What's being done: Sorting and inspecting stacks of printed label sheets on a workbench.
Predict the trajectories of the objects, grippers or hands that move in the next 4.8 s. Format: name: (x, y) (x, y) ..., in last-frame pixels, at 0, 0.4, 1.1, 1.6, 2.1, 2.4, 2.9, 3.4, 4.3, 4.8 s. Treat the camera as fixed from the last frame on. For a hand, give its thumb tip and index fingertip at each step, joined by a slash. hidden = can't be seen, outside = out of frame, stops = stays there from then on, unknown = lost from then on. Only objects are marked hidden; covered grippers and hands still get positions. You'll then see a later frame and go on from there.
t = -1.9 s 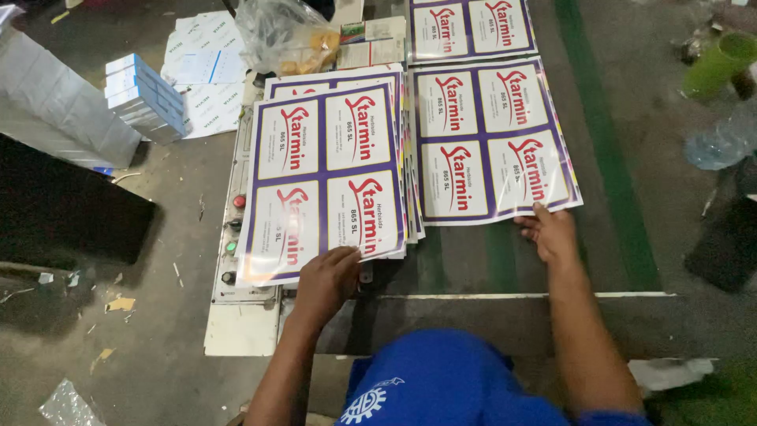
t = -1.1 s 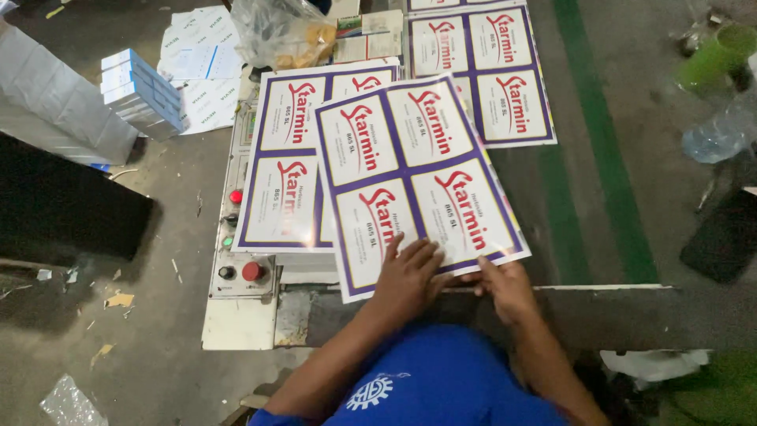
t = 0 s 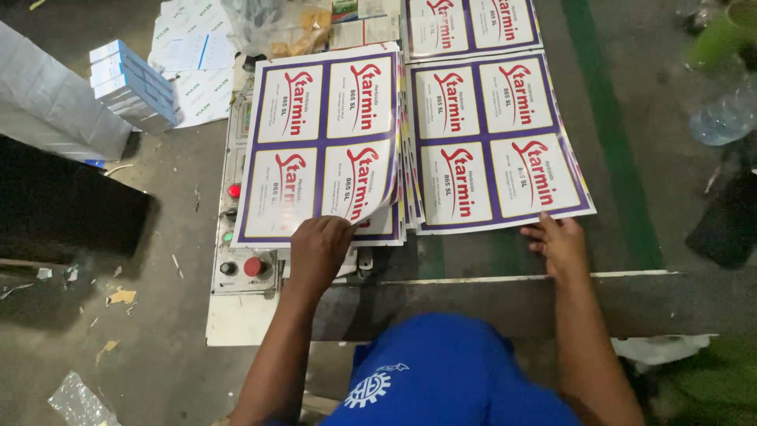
Starmin label sheet: (487, 140) outside outside outside outside outside outside outside hidden hidden
Starmin label sheet: (322, 144) (312, 137) (434, 183) (496, 187) (485, 159) (455, 28) stops
Starmin label sheet: hidden (368, 178) (368, 178) (323, 145) (315, 152) (298, 145) (386, 188) (490, 194) (487, 147) (481, 96)
Starmin label sheet: hidden hidden hidden hidden hidden hidden (239, 168) (239, 168) (309, 159) (393, 182)
left hand: (354, 229)/(347, 232) (328, 203)/(323, 199) (386, 247)/(382, 232) (349, 241)/(349, 237) (325, 214)/(319, 211) (358, 227)/(352, 227) (445, 273)/(438, 253) (369, 250)/(361, 226) (351, 217)/(348, 213) (468, 279)/(465, 265)
right hand: (545, 215)/(543, 209) (534, 241)/(533, 229) (533, 257)/(527, 250) (582, 268)/(578, 262) (568, 228)/(564, 225) (538, 243)/(538, 231) (495, 254)/(490, 252) (586, 268)/(584, 262) (563, 229)/(561, 221) (472, 269)/(461, 261)

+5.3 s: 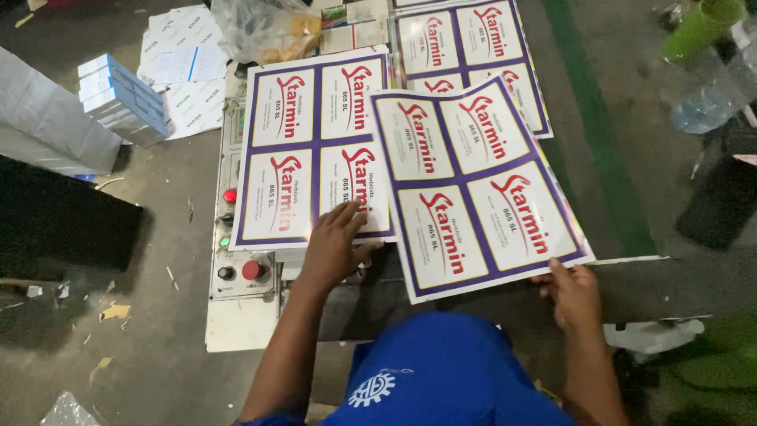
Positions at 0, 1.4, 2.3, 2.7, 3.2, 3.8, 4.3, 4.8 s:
Starmin label sheet: (462, 180) (459, 40) (459, 40) (459, 40) (459, 40) (459, 40) (459, 40) hidden
Starmin label sheet: (316, 144) (372, 179) (500, 192) (489, 194) (482, 158) (432, 56) stops
Starmin label sheet: hidden (269, 143) (269, 143) (315, 144) (298, 139) (358, 209) (440, 198) (483, 218)
Starmin label sheet: hidden hidden hidden hidden (249, 190) (249, 190) (249, 190) (265, 178)
left hand: (375, 237)/(363, 214) (449, 267)/(446, 261) (365, 243)/(360, 227) (340, 214)/(331, 216) (311, 199)/(307, 198) (460, 294)/(455, 275) (376, 255)/(365, 225) (344, 229)/(341, 232)
right hand: (553, 262)/(549, 257) (477, 278)/(464, 258) (587, 279)/(584, 273) (572, 284)/(568, 278) (566, 243)/(563, 235) (468, 270)/(458, 266) (551, 266)/(545, 262) (593, 297)/(589, 293)

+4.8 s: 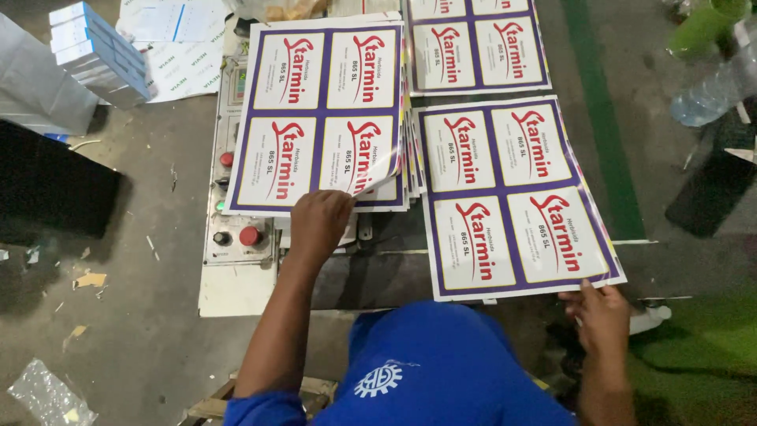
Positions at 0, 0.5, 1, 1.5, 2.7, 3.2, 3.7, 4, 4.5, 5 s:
Starmin label sheet: (502, 193) (503, 153) (528, 88) (528, 88) (528, 88) (528, 88) hidden hidden hidden hidden
Starmin label sheet: (322, 114) (338, 137) (358, 129) (416, 162) (489, 135) (488, 98) stops
Starmin label sheet: hidden hidden hidden (291, 134) (341, 118) (380, 169) (392, 210) (482, 215) (533, 226) (584, 165)
Starmin label sheet: hidden hidden hidden (262, 124) (262, 124) (262, 124) (262, 124) (262, 124) (346, 154) (430, 246)
left hand: (350, 201)/(347, 204) (345, 197)/(341, 194) (365, 205)/(362, 197) (454, 260)/(451, 244) (357, 211)/(353, 209) (420, 269)/(420, 257) (434, 285)/(433, 271) (386, 230)/(370, 204) (359, 217)/(358, 213) (410, 276)/(407, 269)
right hand: (586, 281)/(582, 277) (553, 218)/(549, 216) (505, 239)/(498, 228) (477, 238)/(470, 236) (552, 214)/(548, 212) (450, 273)/(439, 261) (485, 261)/(478, 257) (548, 274)/(543, 272) (559, 258)/(553, 253) (555, 254)/(553, 242)

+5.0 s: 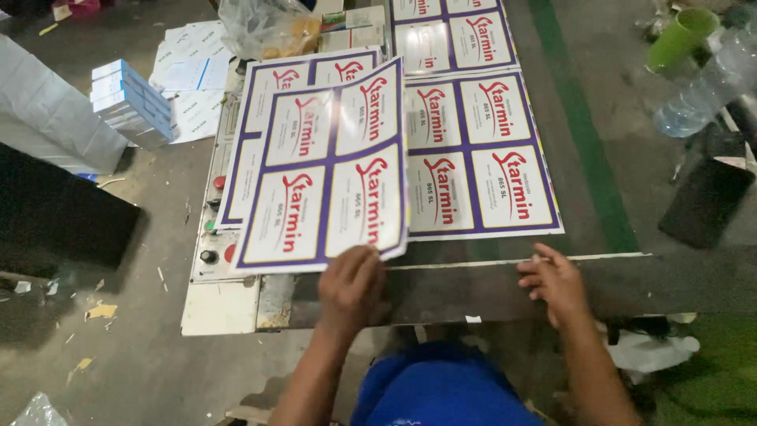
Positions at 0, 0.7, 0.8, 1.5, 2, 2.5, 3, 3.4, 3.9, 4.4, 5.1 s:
Starmin label sheet: (331, 162) (438, 202) (457, 199) (473, 201) (469, 159) (449, 47) (449, 47) (449, 47) (449, 47) (449, 47) hidden
Starmin label sheet: (258, 124) (258, 124) (258, 124) (309, 130) (303, 134) (304, 127) (393, 189) (480, 178) (465, 150) (446, 67) (446, 67)
Starmin label sheet: hidden hidden hidden hidden hidden (336, 157) (336, 157) (351, 142) (326, 139) (332, 166) (438, 198)
left hand: (379, 262)/(375, 255) (365, 226)/(353, 207) (362, 228)/(333, 196) (330, 197)/(319, 202) (316, 192)/(300, 198) (268, 153)/(262, 160) (458, 303)/(459, 277) (392, 241)/(364, 211) (322, 232)/(325, 215) (337, 258)/(346, 236) (377, 237)/(368, 210)
right hand: (539, 259)/(538, 250) (544, 287)/(538, 280) (566, 288)/(561, 282) (570, 290)/(567, 283) (562, 244)/(563, 238) (551, 272)/(551, 254) (461, 271)/(451, 262) (557, 277)/(557, 268) (542, 252)/(541, 242) (533, 246)/(525, 240) (527, 271)/(531, 257)

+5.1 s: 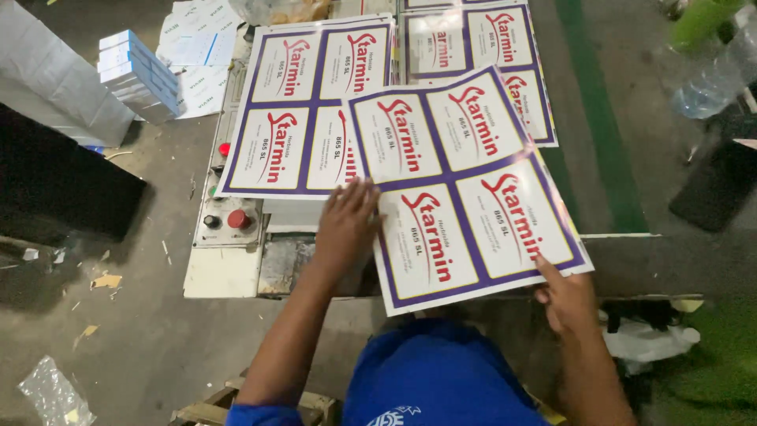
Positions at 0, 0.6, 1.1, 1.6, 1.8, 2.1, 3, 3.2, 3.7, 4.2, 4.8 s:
Starmin label sheet: (451, 179) (484, 179) (481, 143) (494, 97) (494, 97) (494, 97) (494, 97) (494, 97) (494, 97) hidden hidden
Starmin label sheet: (313, 104) (311, 107) (316, 108) (356, 137) (377, 171) (405, 184) (484, 173) (482, 154) (485, 99) stops
Starmin label sheet: hidden hidden hidden (278, 112) (278, 112) (278, 112) (317, 102) (318, 106) (318, 114) (329, 118) (444, 165)
left hand: (385, 219)/(376, 191) (330, 186)/(323, 188) (317, 181)/(310, 181) (400, 243)/(405, 226) (438, 280)/(441, 259) (382, 239)/(382, 225) (318, 200)/(318, 191) (317, 190)/(314, 188) (319, 187)/(304, 191) (352, 201)/(357, 192) (402, 239)/(397, 221)
right hand: (538, 259)/(543, 244) (570, 273)/(577, 260) (553, 220)/(555, 215) (492, 264)/(491, 248) (463, 272)/(453, 261) (501, 270)/(495, 266) (567, 272)/(562, 266) (556, 245)/(553, 238) (559, 252)/(564, 232) (489, 250)/(484, 233) (532, 256)/(530, 243)

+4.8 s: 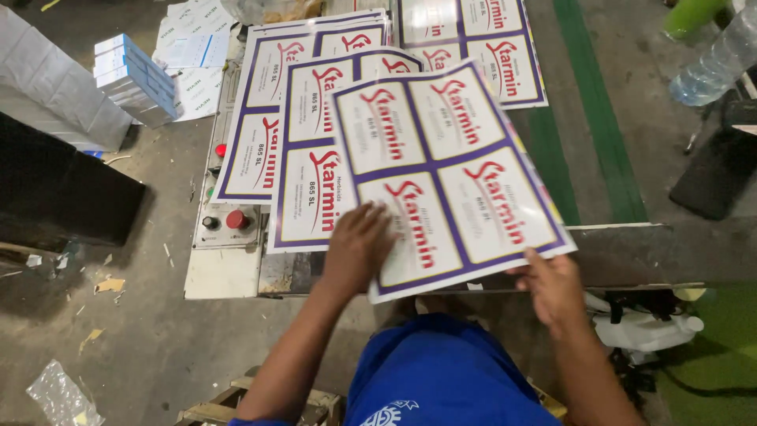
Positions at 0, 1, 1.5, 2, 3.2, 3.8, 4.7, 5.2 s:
Starmin label sheet: (433, 168) (468, 121) outside outside outside outside hidden hidden
Starmin label sheet: (319, 144) (288, 140) (304, 137) (390, 136) (468, 127) (450, 12) stops
Starmin label sheet: (260, 112) (260, 112) (260, 112) (260, 112) (312, 115) (308, 84) (471, 156) (483, 153)
left hand: (396, 240)/(391, 223) (329, 222)/(329, 216) (331, 207)/(328, 196) (438, 247)/(435, 222) (342, 202)/(333, 203) (354, 181)/(350, 172) (371, 231)/(362, 194) (347, 200)/(341, 200)
right hand: (527, 253)/(525, 240) (534, 191)/(532, 185) (510, 229)/(506, 219) (467, 232)/(464, 228) (534, 215)/(533, 213) (494, 223)/(491, 212) (567, 245)/(562, 242) (560, 240)/(556, 238)

